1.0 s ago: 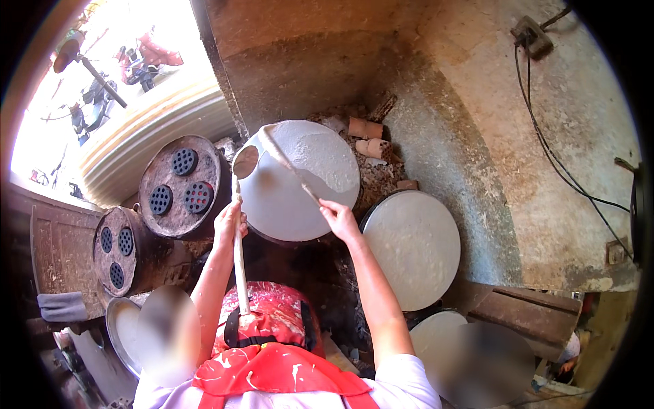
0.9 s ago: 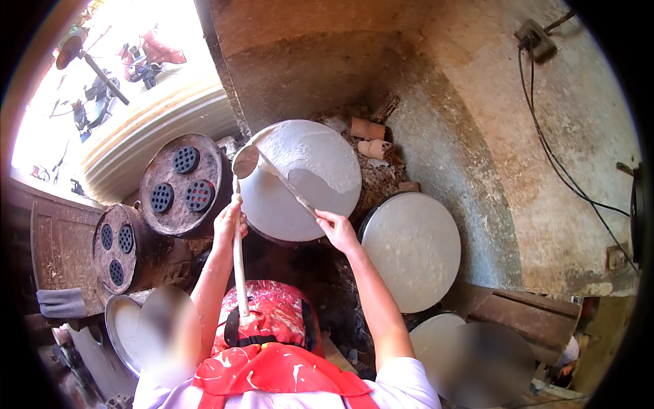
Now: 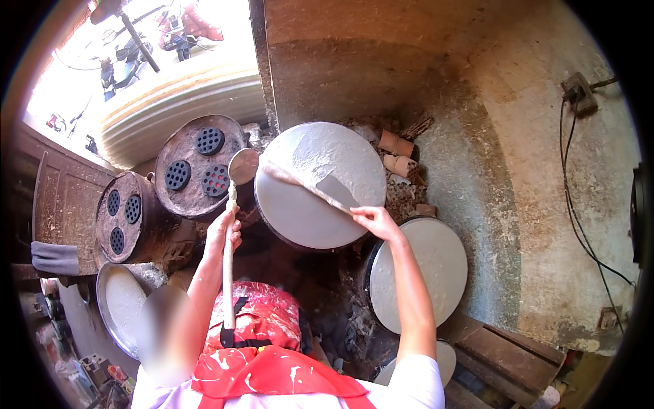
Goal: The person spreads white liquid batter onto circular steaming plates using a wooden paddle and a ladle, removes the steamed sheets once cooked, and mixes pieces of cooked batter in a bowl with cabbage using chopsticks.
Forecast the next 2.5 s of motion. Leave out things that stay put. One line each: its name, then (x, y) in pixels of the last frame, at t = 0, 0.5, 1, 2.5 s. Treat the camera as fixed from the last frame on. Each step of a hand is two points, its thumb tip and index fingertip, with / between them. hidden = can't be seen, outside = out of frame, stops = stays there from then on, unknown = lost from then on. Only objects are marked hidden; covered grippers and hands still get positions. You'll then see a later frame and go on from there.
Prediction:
long-handled ladle: (230, 230) (218, 243) (225, 257) (190, 260)
flat wooden spreading paddle: (311, 190) (309, 204) (350, 215) (270, 230)
left hand: (229, 211)/(237, 208) (222, 218)/(229, 216) (233, 235)/(239, 234) (188, 248)/(204, 248)
right hand: (358, 216)/(355, 209) (364, 221)/(360, 214) (359, 265)/(363, 257) (267, 263)/(260, 270)

